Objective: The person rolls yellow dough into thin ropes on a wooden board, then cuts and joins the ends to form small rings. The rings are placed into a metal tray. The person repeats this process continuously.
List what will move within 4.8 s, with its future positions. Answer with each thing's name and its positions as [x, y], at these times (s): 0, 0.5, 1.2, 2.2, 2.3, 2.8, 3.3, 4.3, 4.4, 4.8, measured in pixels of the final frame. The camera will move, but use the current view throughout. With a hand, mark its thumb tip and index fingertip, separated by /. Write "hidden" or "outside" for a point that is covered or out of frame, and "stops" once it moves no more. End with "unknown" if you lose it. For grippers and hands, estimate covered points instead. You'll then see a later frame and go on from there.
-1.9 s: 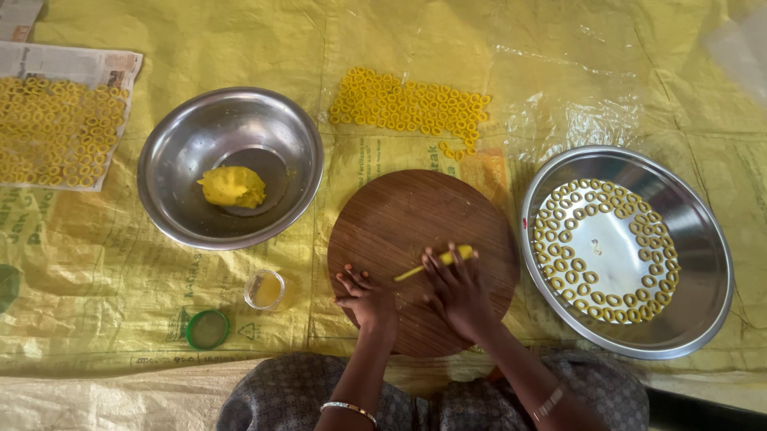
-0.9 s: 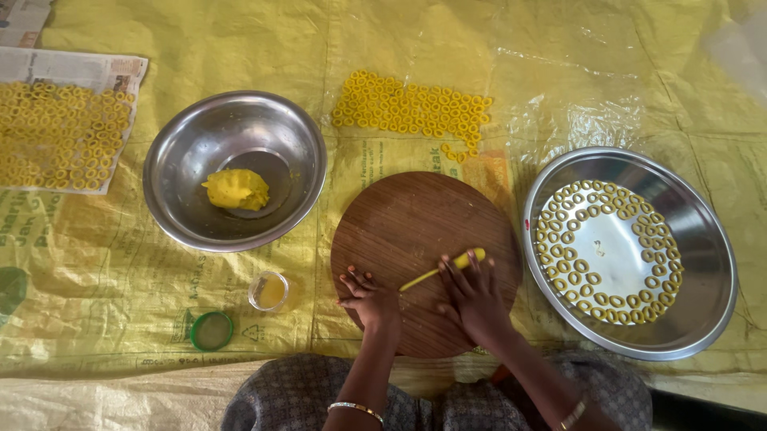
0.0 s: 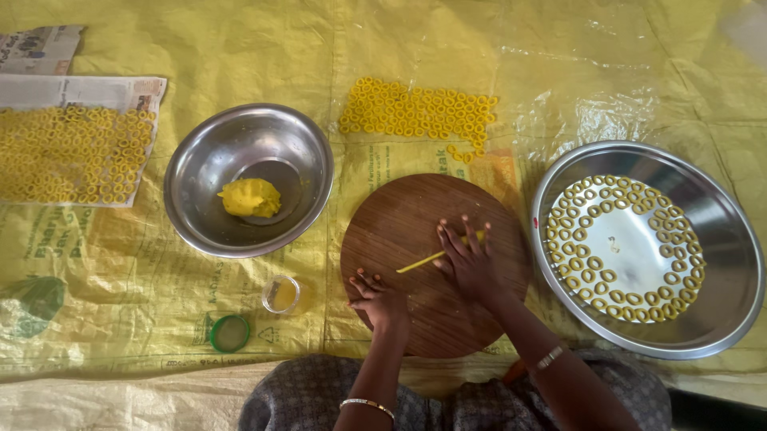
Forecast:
yellow dough rope: [441, 254] [452, 261] [446, 252] [467, 267] [470, 271] [465, 260] [463, 249] [467, 257] stops
left hand: [397, 318]/[379, 279] [396, 317]/[385, 283] [392, 319]/[379, 279] [407, 300]/[379, 277] [402, 305]/[381, 283] [396, 313]/[376, 275] [396, 314]/[377, 277] [395, 311]/[377, 275] stops
right hand: [435, 262]/[440, 227] [450, 282]/[454, 247] [441, 258]/[448, 223] [469, 296]/[472, 260] [475, 305]/[479, 266] [470, 291]/[475, 250] [461, 269]/[469, 228] [474, 287]/[480, 250] [469, 281]/[474, 242] [468, 289]/[472, 251]

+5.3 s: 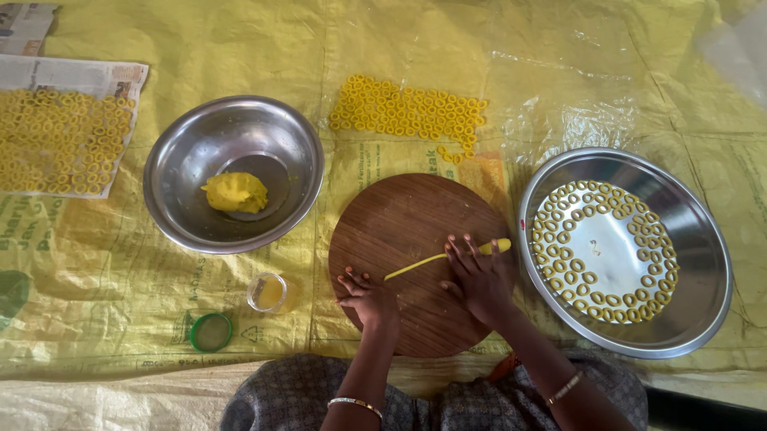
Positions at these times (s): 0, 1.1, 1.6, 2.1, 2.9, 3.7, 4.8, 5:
yellow dough rope: [451, 254] [441, 254] [439, 259] [434, 260] [437, 261] [440, 260] [455, 255] [463, 254]
left hand: [383, 310]/[363, 272] [367, 314]/[352, 275] [356, 319]/[339, 277] [339, 320]/[335, 297] [366, 288]/[365, 277] [387, 254]/[389, 265] [400, 265]/[397, 261] [399, 265]/[397, 259]
right hand: [442, 286]/[448, 246] [423, 286]/[429, 254] [411, 277]/[406, 255] [365, 319]/[362, 283] [395, 285]/[388, 275] [405, 278]/[398, 273] [409, 267]/[406, 262] [417, 267]/[410, 246]

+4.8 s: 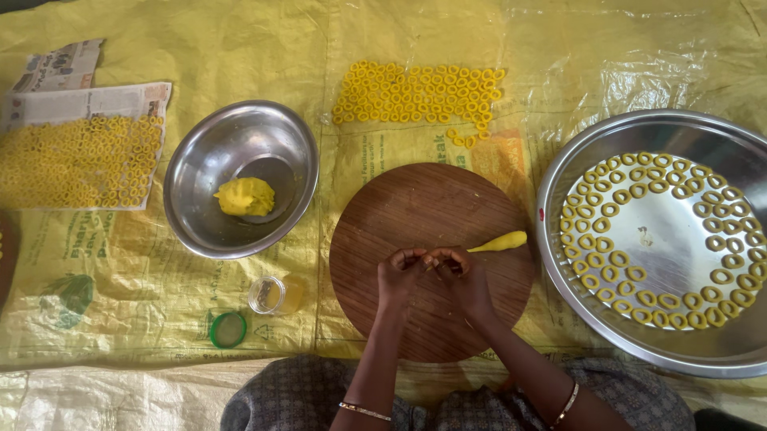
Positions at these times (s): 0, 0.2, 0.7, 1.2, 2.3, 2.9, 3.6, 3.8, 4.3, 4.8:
yellow dough rope: [489, 245] [493, 246] [485, 245] [480, 248] [491, 244] [490, 243] [495, 242] [495, 242] [497, 240] [504, 240]
small yellow dough ring: hidden [428, 260] [422, 268] [397, 256] stops
left hand: [428, 258]/[426, 252] [425, 258]/[424, 252] [415, 265]/[417, 246] [397, 253]/[397, 248] [426, 267]/[434, 249] [437, 250]/[438, 251] [442, 244]/[442, 244] [447, 247]/[446, 245] [454, 251]/[450, 247] [447, 252]/[444, 241]
right hand: [434, 261]/[431, 255] [441, 261]/[431, 240] [431, 271]/[426, 260] [426, 274]/[421, 257] [456, 247]/[451, 239] [448, 269]/[455, 257] [461, 255]/[456, 246] [459, 254]/[458, 251] [460, 254]/[457, 249] [459, 262]/[454, 247]

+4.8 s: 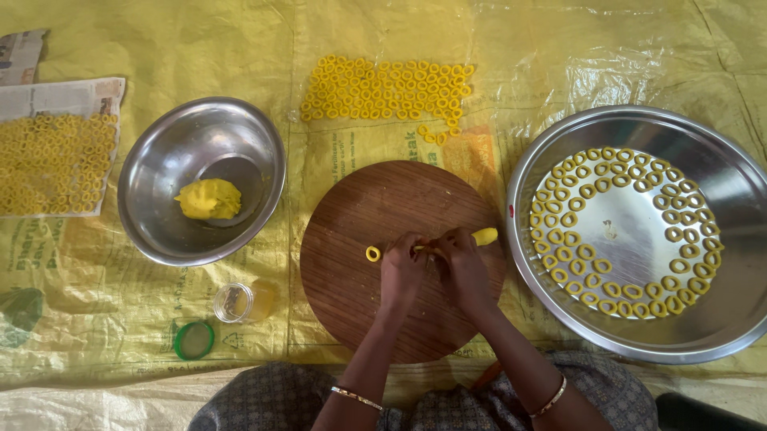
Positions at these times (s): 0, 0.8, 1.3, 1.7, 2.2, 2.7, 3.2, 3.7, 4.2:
yellow dough rope: [479, 237] [478, 236] [478, 236] [478, 236] [478, 236] [464, 243] [465, 245] [463, 245] [421, 263]
small yellow dough ring: hidden [419, 242] [421, 242] [420, 243] [417, 243] [362, 233] [342, 243] stops
left hand: [424, 251]/[421, 239] [414, 238]/[416, 235] [413, 237]/[419, 231] [410, 236]/[415, 232] [412, 239]/[412, 229] [357, 232]/[359, 228] [350, 240]/[353, 232] [430, 264]/[428, 256] [394, 293]/[385, 274]
right hand: [436, 261]/[431, 246] [427, 245]/[423, 241] [436, 237]/[425, 237] [432, 240]/[428, 235] [431, 243]/[426, 242] [469, 231]/[472, 220] [486, 249]/[475, 225] [494, 255]/[474, 233] [448, 270]/[429, 244]

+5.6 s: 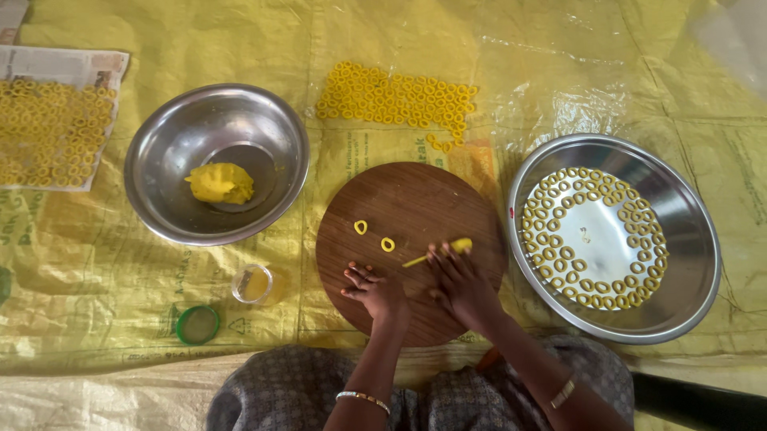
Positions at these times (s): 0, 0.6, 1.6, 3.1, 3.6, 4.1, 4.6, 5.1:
yellow dough rope: [441, 253] [450, 255] [459, 253] [460, 247] [456, 243] [460, 252] stops
left hand: [392, 295]/[369, 269] [397, 294]/[372, 270] [403, 289]/[378, 267] [407, 290]/[380, 270] [404, 296]/[379, 269] [402, 284]/[376, 269] [414, 289]/[381, 267] [387, 287]/[364, 261]
right hand: [429, 291]/[431, 254] [439, 297]/[442, 259] [450, 292]/[454, 254] [451, 273]/[462, 236] [447, 263]/[461, 224] [455, 266]/[464, 236] [717, 332]/[748, 319] [558, 309]/[573, 281]

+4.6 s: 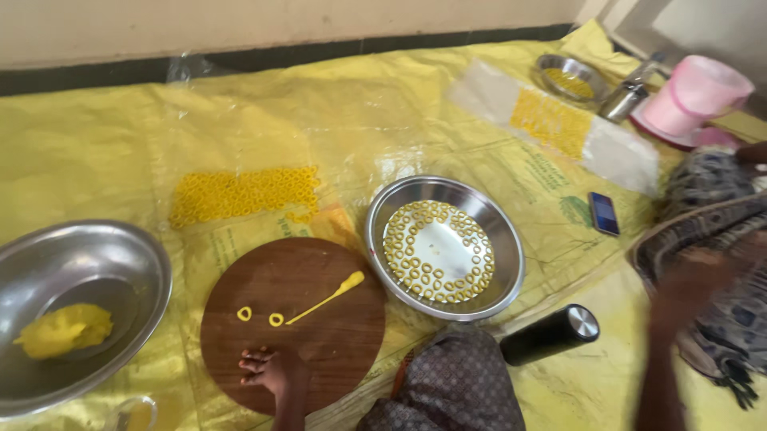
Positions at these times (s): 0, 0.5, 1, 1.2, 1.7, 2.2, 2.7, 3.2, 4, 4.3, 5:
yellow dough rope: [332, 296] [332, 296] [317, 301] [316, 302] [311, 294] [310, 298] [308, 295] [310, 292] [314, 282] stops
left hand: [300, 350]/[259, 344] [270, 360]/[238, 345] [278, 355]/[238, 352] [273, 363]/[238, 353] [259, 375]/[232, 347] [275, 327]/[273, 312] [283, 305]/[282, 308] [278, 303]/[277, 310] [279, 305]/[277, 305] [282, 304]/[281, 304] [281, 303]/[278, 297]
right hand: [516, 281]/[528, 265] [415, 311]/[417, 284] [317, 335]/[309, 300] [318, 332]/[309, 298] [318, 296]/[312, 288] [309, 303]/[299, 303] [288, 321]/[291, 311] [299, 308]/[291, 308] [294, 301]/[289, 301] [293, 304]/[290, 303] [293, 311]/[286, 303]

